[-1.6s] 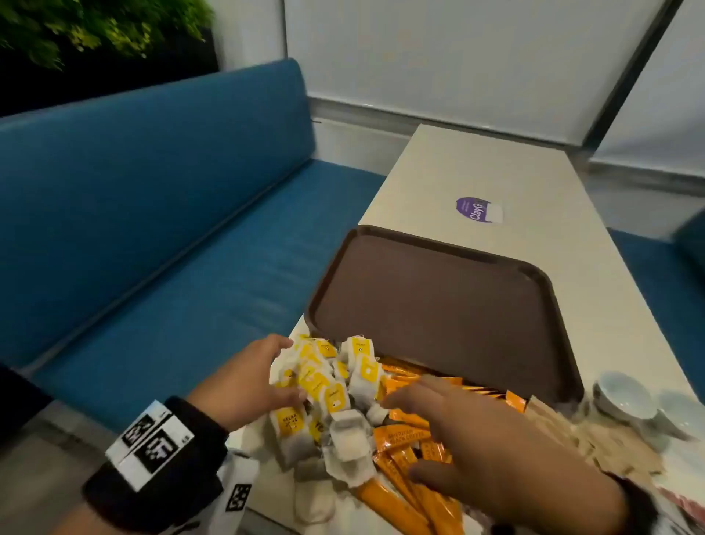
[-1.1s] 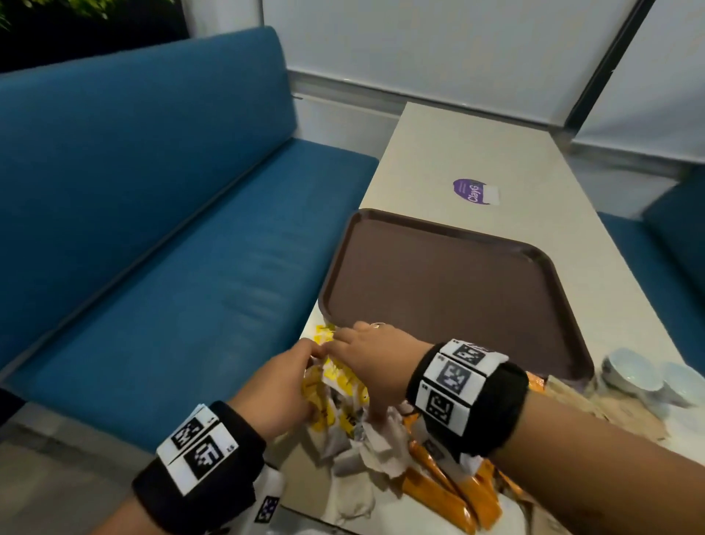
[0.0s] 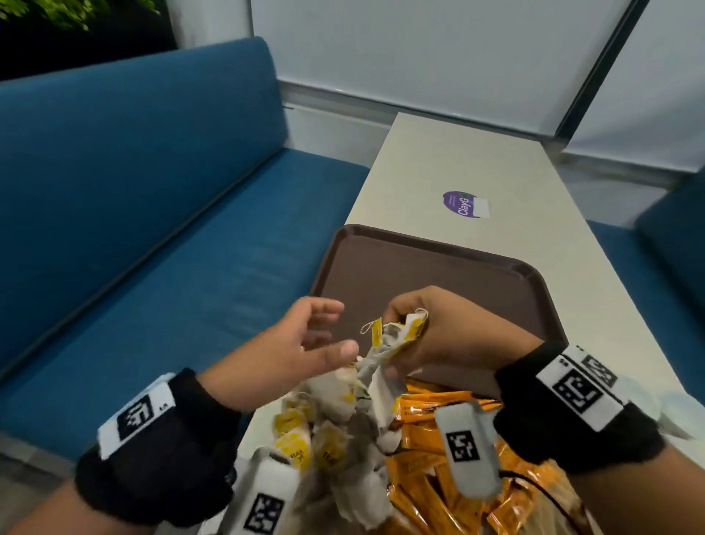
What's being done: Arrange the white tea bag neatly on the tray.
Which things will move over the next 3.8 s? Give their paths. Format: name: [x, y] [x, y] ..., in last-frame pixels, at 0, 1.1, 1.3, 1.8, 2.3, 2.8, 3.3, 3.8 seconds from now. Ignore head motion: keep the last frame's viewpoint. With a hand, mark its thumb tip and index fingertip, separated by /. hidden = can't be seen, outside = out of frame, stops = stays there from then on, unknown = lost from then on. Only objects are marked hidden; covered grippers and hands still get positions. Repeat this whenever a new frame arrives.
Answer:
bunch of white tea bags with yellow tags: [391, 344] [402, 316] [396, 314] [365, 302] [393, 340] [394, 345] [381, 332] [374, 331]
white tea bag with yellow tag: hidden hidden hidden hidden hidden hidden [394, 296] [401, 276]
left hand: [351, 354]/[347, 307] [421, 300]/[427, 280] [413, 288]/[422, 282] [367, 267]/[389, 278] [398, 302]/[415, 320] [419, 349]/[420, 324] [407, 338]/[409, 294] [393, 343]/[400, 295]
right hand: [383, 375]/[385, 350] [384, 365]/[393, 278] [392, 365]/[419, 240] [409, 379]/[409, 375] [412, 340]/[411, 337] [416, 318]/[427, 310] [405, 293]/[407, 298] [420, 264]/[421, 270]

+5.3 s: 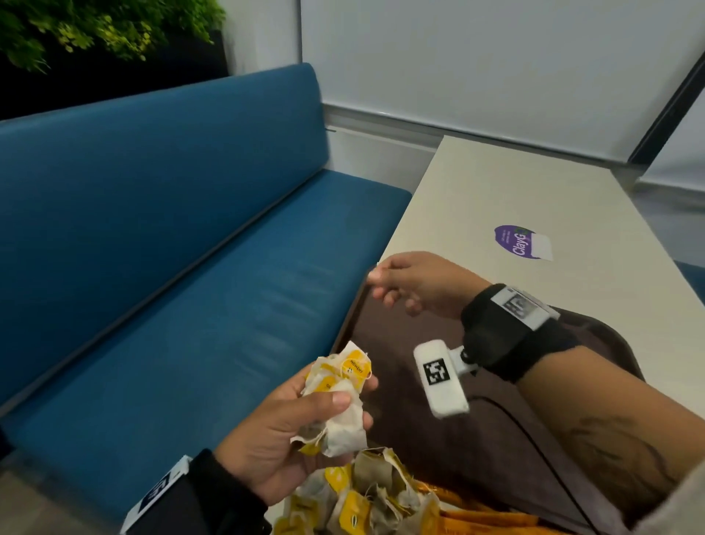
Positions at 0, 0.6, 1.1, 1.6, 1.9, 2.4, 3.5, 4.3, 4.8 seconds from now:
bunch of white tea bags with yellow tags: [335, 406] [341, 398] [343, 402] [335, 409] [344, 415] [370, 439] [351, 420] [349, 418] [370, 413]
white tea bag with yellow tag: [352, 365] [394, 346] [386, 281] [383, 274] [385, 277] [383, 292] hidden hidden hidden
white tea bag with yellow tag: hidden [342, 360] [346, 360] [338, 368] [348, 367] [369, 376] [381, 282] [382, 279] [390, 294]
left hand: [357, 431]/[380, 386] [374, 398]/[373, 369] [362, 396]/[378, 372] [357, 403]/[368, 377] [368, 409]/[381, 378] [405, 428]/[399, 388] [376, 423]/[384, 379] [367, 403]/[377, 370] [390, 391]/[394, 362]
right hand: [368, 277]/[370, 283] [399, 345]/[404, 341] [394, 274]/[394, 275] [396, 274]/[392, 266] [386, 261]/[388, 259] [372, 382]/[376, 366] [387, 272]/[382, 273] [383, 253]/[384, 243] [377, 429]/[395, 393]

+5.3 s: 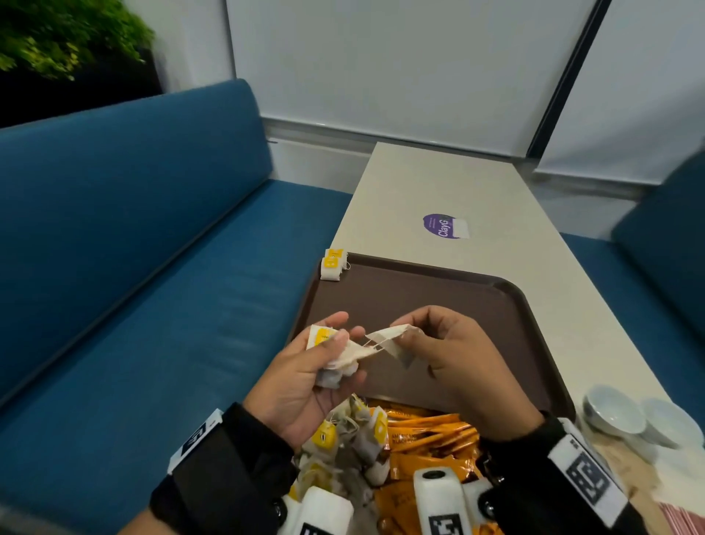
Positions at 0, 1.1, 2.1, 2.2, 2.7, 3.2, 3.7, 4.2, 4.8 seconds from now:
bunch of white tea bags with yellow tags: [331, 355] [349, 352] [347, 367] [352, 370] [376, 396] [411, 402] [375, 378] [369, 380] [369, 383]
white tea bag with yellow tag: [392, 341] [416, 346] [470, 351] [482, 341] [488, 317] [456, 302] [413, 350] [402, 356] [408, 381]
left hand: [347, 334]/[356, 310] [356, 329]/[369, 331] [347, 332]/[369, 354] [351, 333]/[373, 356] [402, 354]/[391, 355] [446, 400]/[453, 384] [399, 366]/[405, 359] [392, 362]/[402, 356] [388, 371]/[407, 341]
right hand: [399, 327]/[390, 327] [393, 328]/[407, 321] [462, 353]/[454, 338] [484, 327]/[461, 326] [491, 292]/[465, 298] [462, 277]/[439, 282] [397, 345]/[402, 355] [390, 340]/[395, 355] [396, 363]/[397, 366]

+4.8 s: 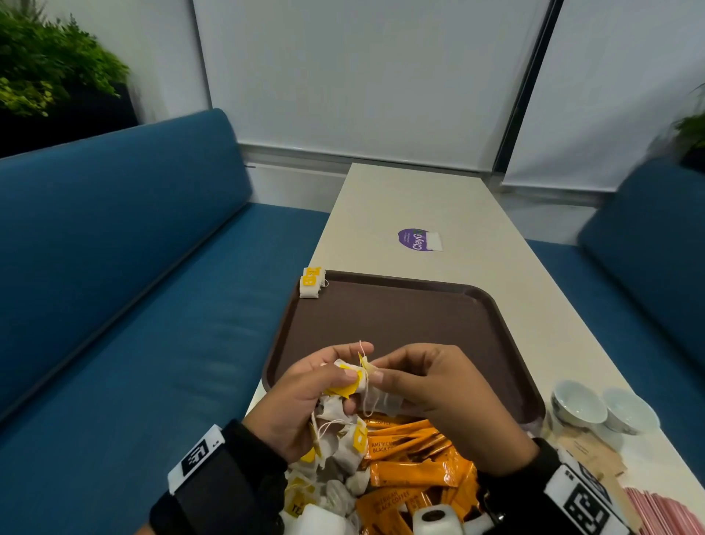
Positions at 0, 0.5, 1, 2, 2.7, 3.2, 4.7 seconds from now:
bunch of white tea bags with yellow tags: [342, 392] [352, 388] [330, 378] [261, 378] [291, 370] [277, 371] hidden
white tea bag with yellow tag: [377, 386] [392, 356] [364, 360] [306, 287] [295, 276] stops
white tea bag with yellow tag: hidden [357, 381] [336, 374] [264, 366] [292, 347] [281, 334] [298, 282]
white tea bag with yellow tag: hidden hidden hidden hidden [293, 375] [280, 371] [283, 363]
left hand: [358, 378]/[377, 349] [365, 373]/[374, 344] [356, 351]/[356, 356] [275, 371]/[286, 348] [289, 327]/[304, 326] [268, 322]/[288, 326] [284, 375]/[289, 322]
right hand: [365, 369]/[366, 372] [398, 348]/[393, 346] [366, 355]/[367, 357] [309, 282]/[310, 285] [295, 343]/[300, 336] [283, 329]/[288, 323] [272, 332]/[290, 339]

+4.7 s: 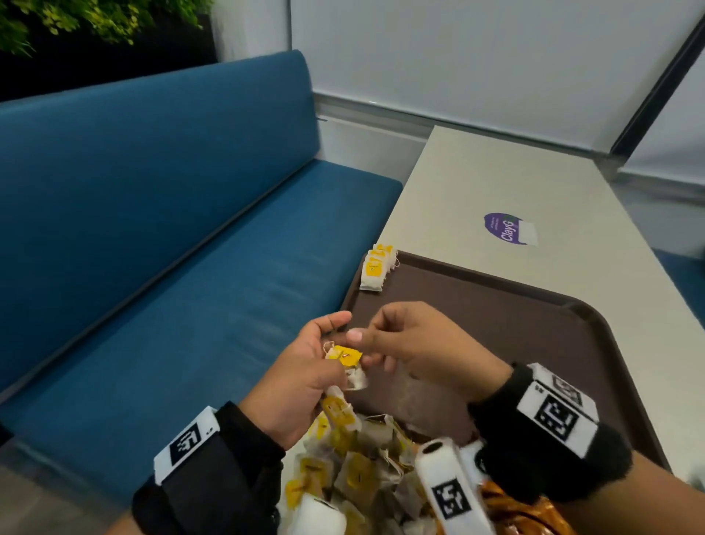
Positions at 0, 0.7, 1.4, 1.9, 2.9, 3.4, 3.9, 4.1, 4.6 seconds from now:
white tea bag with yellow tag: [347, 365] [354, 365] [382, 297] [367, 281] [370, 275] [370, 275] [370, 275] [370, 275] hidden
white tea bag with yellow tag: [336, 408] [330, 428] [340, 392] [338, 405] [363, 343] [366, 293] stops
bunch of white tea bags with yellow tags: hidden hidden hidden hidden hidden [336, 435] [336, 435] [336, 435] [345, 456]
left hand: [349, 383]/[360, 319] [374, 377]/[353, 321] [350, 363]/[363, 319] [329, 395]/[348, 343] [345, 327]/[346, 307] [341, 372]/[342, 344] [347, 373]/[345, 339] [344, 374]/[345, 343] [343, 454]/[346, 407]
right hand: [343, 333]/[362, 344] [356, 378]/[364, 361] [386, 294]/[391, 299] [374, 262]/[372, 270] [358, 343]/[370, 344] [365, 286]/[369, 281] [369, 278]/[378, 278] [370, 284]/[385, 287] [374, 483]/[363, 426]

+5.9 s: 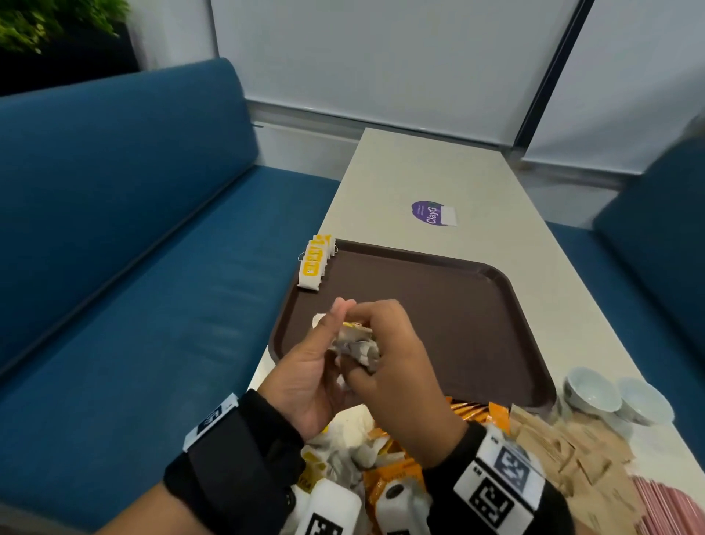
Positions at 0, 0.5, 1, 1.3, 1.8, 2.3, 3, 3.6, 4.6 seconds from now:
bunch of white tea bags with yellow tags: [350, 342] [321, 351] [324, 378] [303, 357] [269, 360] [266, 365] [290, 364] [287, 362] [266, 367]
white tea bag with yellow tag: hidden [329, 334] [341, 358] [350, 301] [311, 281] [310, 279] [304, 274] stops
white tea bag with yellow tag: hidden hidden hidden [308, 334] [270, 337] [266, 339] [294, 334] [292, 323] [306, 289]
left hand: [342, 301]/[377, 316] [320, 296]/[356, 301] [344, 311]/[370, 346] [310, 312]/[336, 328] [270, 317]/[302, 322] [259, 316]/[299, 325] [274, 302]/[325, 333] [262, 298]/[310, 323] [267, 333]/[294, 337]
right hand: [342, 362]/[333, 319] [353, 308]/[355, 296] [341, 376]/[342, 347] [352, 300]/[361, 296] [317, 259]/[315, 267] [305, 266]/[317, 268] [294, 360]/[295, 332] [291, 325]/[301, 321] [303, 279]/[312, 277]

